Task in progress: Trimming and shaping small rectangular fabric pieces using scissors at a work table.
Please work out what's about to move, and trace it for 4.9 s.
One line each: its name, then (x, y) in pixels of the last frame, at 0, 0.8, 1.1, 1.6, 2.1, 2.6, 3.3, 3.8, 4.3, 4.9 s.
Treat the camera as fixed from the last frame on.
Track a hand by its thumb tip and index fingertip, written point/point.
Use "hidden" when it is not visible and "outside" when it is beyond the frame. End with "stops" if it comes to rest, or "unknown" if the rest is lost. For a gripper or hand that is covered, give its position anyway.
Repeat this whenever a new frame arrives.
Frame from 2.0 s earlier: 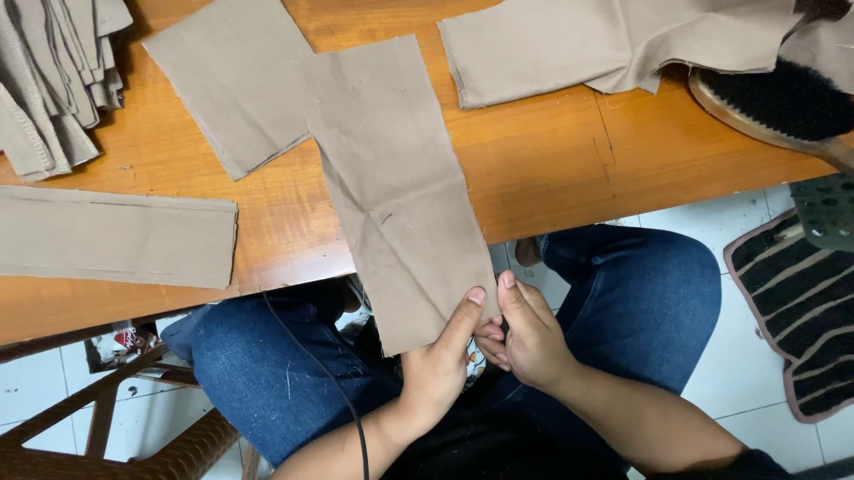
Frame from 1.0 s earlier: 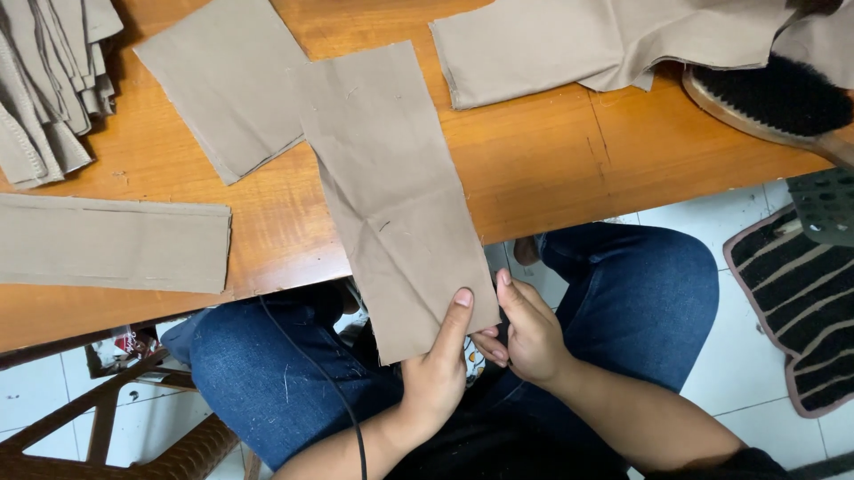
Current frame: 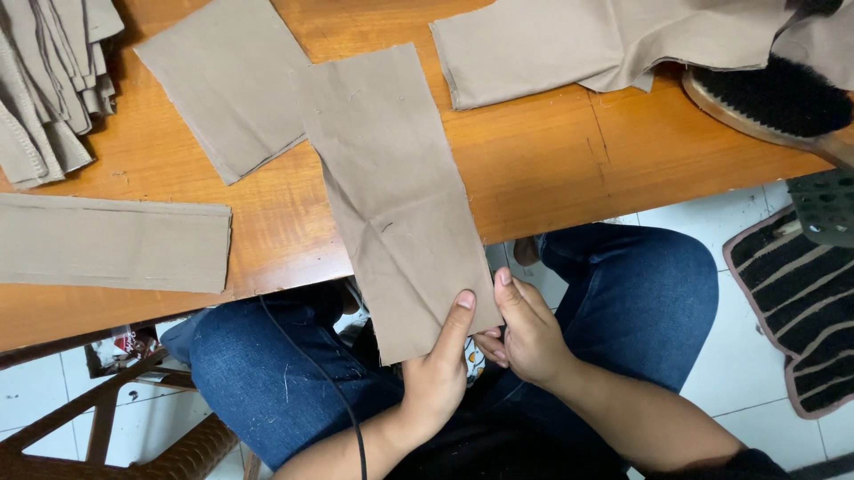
left hand: (466, 299)/(455, 274) (464, 297)/(471, 297) (464, 298)/(464, 287) (466, 301)/(452, 272) (467, 301)/(442, 265) (470, 303)/(471, 301) (468, 302)/(436, 264) (471, 302)/(459, 282) (472, 301)/(478, 305) (474, 299)/(446, 271)
right hand: (500, 270)/(494, 324) (497, 269)/(489, 333) (498, 268)/(484, 331) (497, 268)/(481, 325) (496, 267)/(464, 304) (498, 264)/(481, 307) (497, 261)/(479, 314) (501, 260)/(483, 311) (506, 262)/(497, 312) (498, 258)/(488, 320)

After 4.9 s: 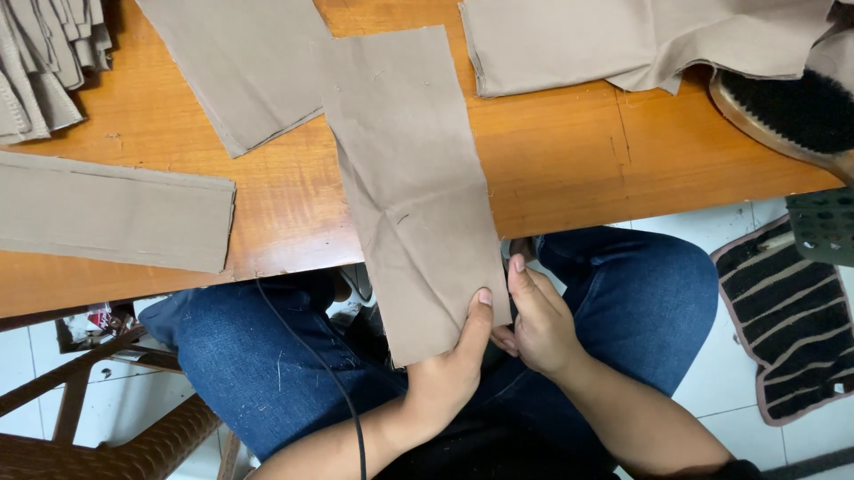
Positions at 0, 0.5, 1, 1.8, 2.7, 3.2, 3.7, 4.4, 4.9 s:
long beige fabric rectangle: (418, 196) (417, 197) (417, 198) (417, 203) (416, 202) (417, 203) (432, 199) (429, 210) (421, 224)
small black thread snips: (512, 299) (512, 298) (512, 294) (513, 294) (513, 290) (513, 288) (540, 277) (509, 298) (587, 264)
left hand: (490, 298)/(461, 267) (488, 300)/(449, 259) (486, 305)/(498, 325) (485, 311)/(467, 274) (485, 309)/(469, 274) (485, 309)/(477, 352) (406, 315)/(434, 269) (496, 293)/(499, 272) (477, 279)/(466, 247)
right hand: (514, 257)/(498, 320) (513, 258)/(482, 310) (517, 259)/(505, 315) (519, 255)/(501, 326) (516, 253)/(487, 314) (523, 255)/(497, 321) (507, 279)/(508, 293) (483, 304)/(485, 309) (540, 233)/(536, 240)

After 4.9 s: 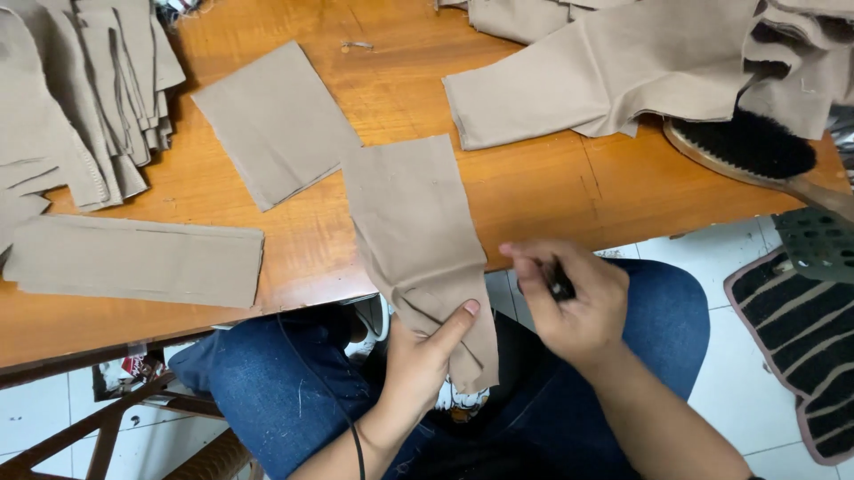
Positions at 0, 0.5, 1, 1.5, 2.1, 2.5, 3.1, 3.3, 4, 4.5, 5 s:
long beige fabric rectangle: (420, 256) (388, 248) (396, 242) (404, 246) (405, 249) (406, 249) (404, 250) (405, 251) (404, 249) (405, 249) (412, 254)
small black thread snips: (559, 281) (399, 147) (508, 318) (496, 323) (498, 333) (499, 333) (496, 332) (501, 335) (496, 331) (499, 332) (501, 326)
left hand: (471, 301)/(461, 274) (446, 296)/(442, 282) (463, 291)/(454, 283) (470, 295)/(463, 291) (470, 299)/(464, 302) (470, 300)/(465, 299) (470, 301)/(462, 295) (470, 301)/(462, 295) (467, 297)/(461, 294) (469, 299)/(462, 295) (476, 305)/(471, 302)
right hand: (516, 257)/(516, 263) (378, 172)/(402, 140) (513, 292)/(497, 336) (496, 289)/(491, 349) (496, 293)/(490, 345) (494, 290)/(468, 328) (493, 288)/(478, 341) (501, 300)/(485, 328) (494, 293)/(485, 347) (501, 297)/(487, 337) (501, 285)/(456, 293)

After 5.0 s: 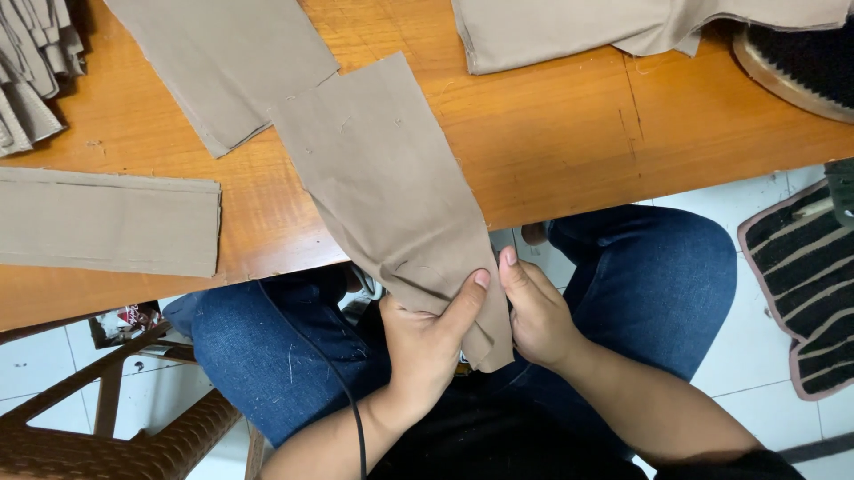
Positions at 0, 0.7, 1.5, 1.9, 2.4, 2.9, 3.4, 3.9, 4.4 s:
long beige fabric rectangle: (402, 213) (406, 216) (413, 222) (415, 226) (418, 227) (420, 229) stops
left hand: (478, 276)/(472, 271) (485, 279)/(475, 268) (492, 289)/(484, 274) (494, 292)/(487, 275) (496, 292)/(488, 275) (498, 295)/(490, 282) stops
right hand: (508, 250)/(455, 257) (511, 247)/(460, 255) (518, 247)/(483, 280) (515, 242)/(460, 263) (516, 250)/(506, 291) (516, 244)/(484, 285) (519, 243)/(465, 272) (522, 244)/(484, 276) (521, 250)/(492, 277)

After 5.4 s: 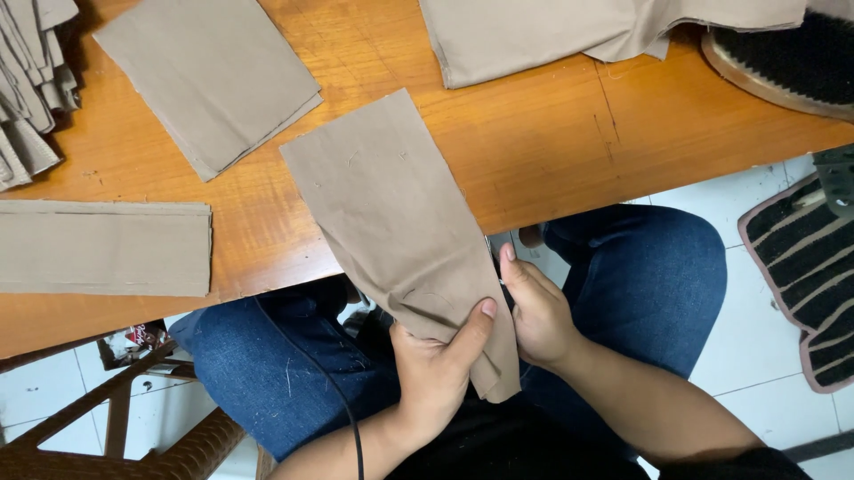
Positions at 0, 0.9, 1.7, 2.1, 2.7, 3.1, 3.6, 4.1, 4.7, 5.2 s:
long beige fabric rectangle: (411, 245) (408, 251) (409, 240) (407, 262) (396, 291) (397, 271) (409, 258) (402, 251) stops
small black thread snips: (504, 287) (510, 249) (532, 253) (539, 253) (632, 232) (504, 252) (548, 235) (519, 256) (539, 254) (548, 247)
left hand: (487, 303)/(479, 287) (449, 304)/(447, 275) (433, 271)/(434, 259) (427, 279)/(420, 241) (391, 286)/(379, 243) (400, 279)/(389, 239) (406, 302)/(413, 285) (411, 287)/(405, 264) (403, 292)/(402, 271) (410, 291)/(399, 268)
right hand: (511, 249)/(475, 273) (505, 266)/(484, 272) (496, 253)/(495, 253) (507, 249)/(496, 260) (585, 220)/(569, 225) (464, 266)/(467, 269) (508, 244)/(497, 263) (479, 279)/(474, 266) (498, 266)/(489, 272) (504, 264)/(504, 274)

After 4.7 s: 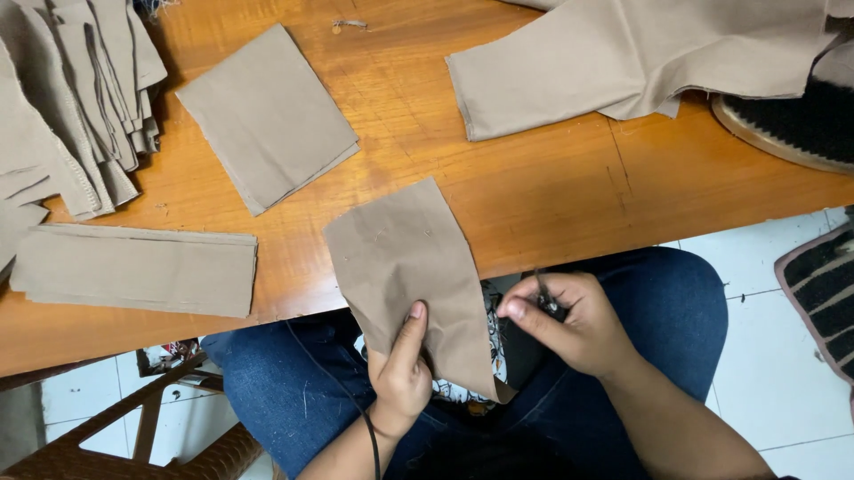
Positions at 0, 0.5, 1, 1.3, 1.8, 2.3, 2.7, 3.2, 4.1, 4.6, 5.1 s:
long beige fabric rectangle: (415, 289) (415, 291) (420, 301) (407, 291) (399, 280) stops
small black thread snips: (547, 300) (555, 294) (708, 258) (573, 302) (518, 319) (508, 330) (506, 336) (504, 332) (502, 326) (502, 324) hidden
left hand: (419, 327)/(418, 308) (425, 326)/(416, 304) (417, 331)/(419, 314) (417, 316)/(377, 277) (460, 313)/(432, 315) (455, 311)/(418, 277) stops
right hand: (507, 309)/(499, 313) (513, 308)/(513, 317) (659, 257)/(648, 261) (543, 306)/(535, 315) (489, 329)/(503, 341) (507, 305)/(471, 317) (500, 303)/(470, 341) (499, 302)/(461, 328) (500, 308)/(463, 325) (501, 304)/(480, 343) (497, 302)/(458, 327)

